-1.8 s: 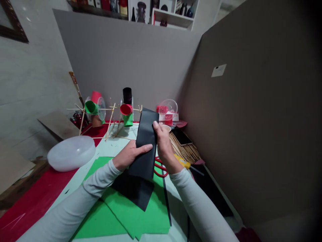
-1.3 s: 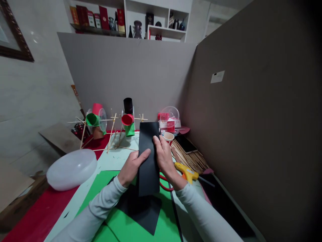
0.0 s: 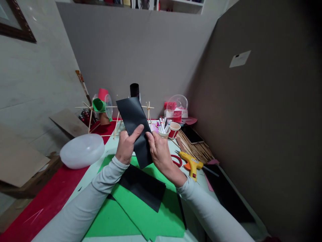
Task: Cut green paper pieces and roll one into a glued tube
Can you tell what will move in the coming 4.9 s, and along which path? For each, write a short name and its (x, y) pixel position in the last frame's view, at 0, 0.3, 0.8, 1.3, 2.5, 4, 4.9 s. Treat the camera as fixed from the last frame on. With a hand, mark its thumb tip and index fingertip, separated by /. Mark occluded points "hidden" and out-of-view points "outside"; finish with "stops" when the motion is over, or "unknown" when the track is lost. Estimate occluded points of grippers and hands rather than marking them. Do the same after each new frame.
folded black paper sheet: (136, 131) (137, 132) (151, 148) (158, 167) (146, 180) (124, 149) (123, 144)
left hand: (144, 126)/(142, 131) (146, 125)/(146, 128) (159, 141)/(156, 149) (169, 154)/(167, 157) (156, 170)/(154, 174) (124, 141)/(124, 145) (135, 147)/(121, 166)
right hand: (148, 134)/(151, 143) (150, 133)/(149, 144) (162, 144)/(156, 151) (174, 139)/(169, 142) (166, 142)/(162, 144) (138, 168)/(135, 175) (140, 167)/(141, 174)

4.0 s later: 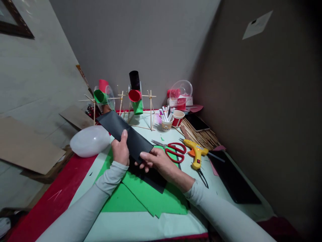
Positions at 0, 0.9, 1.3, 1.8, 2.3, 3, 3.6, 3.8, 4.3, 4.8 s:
folded black paper sheet: (127, 136) (125, 132) (123, 135) (128, 133) (128, 131) (141, 141) (140, 144) (135, 141) (126, 137) (117, 133)
red-handled scissors: (171, 150) (171, 150) (171, 150) (171, 150) (171, 150) (171, 150) (171, 150) (166, 145) (163, 139) (151, 153)
left hand: (126, 130)/(127, 134) (137, 134)/(125, 152) (133, 140)/(128, 152) (134, 136)/(134, 141) (134, 132)/(130, 145) (144, 143)/(138, 152) (143, 143)/(141, 146) (137, 139)/(137, 141) (123, 136)/(126, 133) (116, 131)/(119, 129)
right hand: (140, 153)/(138, 160) (142, 153)/(144, 159) (145, 150)/(144, 152) (146, 148)/(145, 151) (144, 149)/(146, 156) (150, 142)/(148, 142) (164, 141)/(161, 141) (172, 148)/(170, 147) (169, 143)/(166, 138) (163, 155)/(152, 167)

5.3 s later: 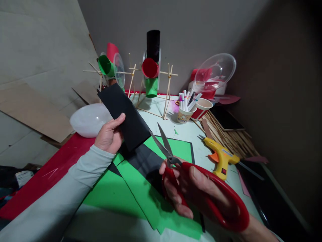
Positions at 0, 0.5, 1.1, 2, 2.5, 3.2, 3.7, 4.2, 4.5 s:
folded black paper sheet: (124, 117) (126, 118) (128, 118) (135, 123) (141, 129) (145, 132) (148, 134) (153, 141) (153, 142)
red-handled scissors: (182, 171) (178, 173) (186, 174) (186, 179) (184, 177) (188, 176) (189, 172) stops
left hand: (126, 115)/(130, 113) (128, 115)/(131, 115) (137, 119)/(128, 128) (142, 124)/(136, 131) (146, 128)/(140, 135) unknown
right hand: (189, 165)/(162, 174) (183, 166)/(162, 176) (182, 164)/(164, 172) (178, 162)/(165, 175) (177, 161)/(169, 164) (180, 158)/(172, 161) (182, 157)/(172, 156) (184, 157)/(173, 153) (185, 157)/(174, 153)

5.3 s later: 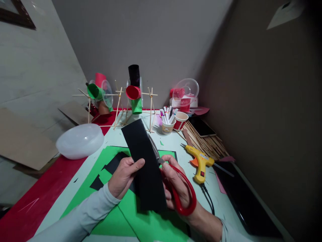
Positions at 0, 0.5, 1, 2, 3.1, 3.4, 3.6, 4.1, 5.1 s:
folded black paper sheet: (145, 165) (147, 170) (148, 176) (153, 179) (141, 185) (140, 187) (147, 172) (134, 162) (134, 181)
black paper strip: (116, 163) (116, 163) (116, 163) (116, 163) (116, 163) (116, 163) (116, 163) (116, 163) (136, 176)
red-handled scissors: (168, 173) (169, 171) (171, 170) (174, 165) (174, 159) stops
left hand: (149, 160)/(152, 163) (152, 164)/(155, 168) (154, 166)/(159, 175) (156, 171)/(161, 174) (148, 180)/(154, 170) (148, 181)/(149, 172) (140, 169)/(143, 163) (111, 152)/(115, 150) (122, 165)/(125, 151)
right hand: (164, 161)/(161, 163) (167, 158)/(163, 162) (170, 156)/(166, 161) (176, 152)/(171, 159) (182, 142)/(171, 141) (164, 158)/(168, 162) (170, 151)/(171, 153) (159, 169)/(159, 169) (153, 192)/(154, 176)

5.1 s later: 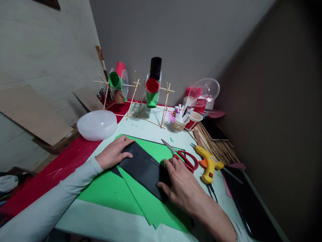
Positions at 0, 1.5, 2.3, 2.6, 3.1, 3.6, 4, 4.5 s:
folded black paper sheet: (143, 169) (145, 155) (145, 148) (147, 151) (141, 125) (147, 130) (146, 131) (151, 140)
black paper strip: (147, 165) (145, 157) (145, 151) (146, 153) (145, 131) (152, 138) (151, 137) (152, 148)
left hand: (133, 153)/(136, 141) (134, 150)/(140, 138) (135, 146)/(139, 130) (139, 151)/(141, 145) (127, 128)/(129, 128) (134, 134)/(136, 133) (134, 134)/(136, 132) (138, 138)/(140, 138)
right hand: (162, 182)/(163, 168) (164, 166)/(159, 154) (172, 162)/(160, 152) (170, 160)/(161, 151) (141, 175)/(135, 172) (138, 163)/(139, 166) (129, 168)/(123, 167) (161, 225)/(167, 230)

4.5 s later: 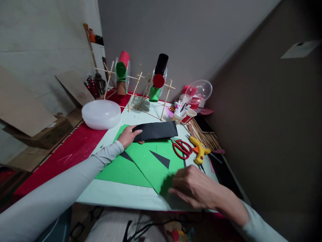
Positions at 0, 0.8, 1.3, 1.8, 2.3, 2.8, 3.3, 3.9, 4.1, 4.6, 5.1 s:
folded black paper sheet: (155, 130) (142, 109) (143, 113) (155, 129) (150, 143) (149, 132) (138, 134) (124, 137) (119, 137) (130, 150) (132, 151)
black paper strip: (156, 137) (150, 112) hidden hidden hidden hidden hidden hidden hidden hidden hidden
green paper strips: (148, 165) (148, 165) (148, 155) (155, 140) (153, 152) (154, 137) (154, 136) (140, 111) (127, 102) (140, 123) (137, 124)
black triangular paper scrap: (162, 159) (161, 156) (159, 151) (157, 121) hidden hidden hidden hidden hidden hidden hidden
left hand: (144, 128)/(145, 128) (133, 116)/(132, 117) (131, 115)/(130, 116) (145, 130)/(146, 125) (147, 142)/(152, 139) (145, 133)/(147, 120) (144, 133)/(149, 124) (133, 113)/(132, 117) (123, 105)/(123, 107) (138, 121)/(139, 123) (135, 123)/(136, 123)
right hand: (172, 190)/(175, 194) (159, 162)/(160, 160) (158, 163)/(155, 151) (176, 143)/(173, 142) (173, 147)/(166, 150) (174, 146)/(164, 142) (173, 142)/(165, 140) (174, 131)/(169, 125) (155, 151)/(158, 137) (154, 153)/(155, 135) (154, 151)/(155, 135)

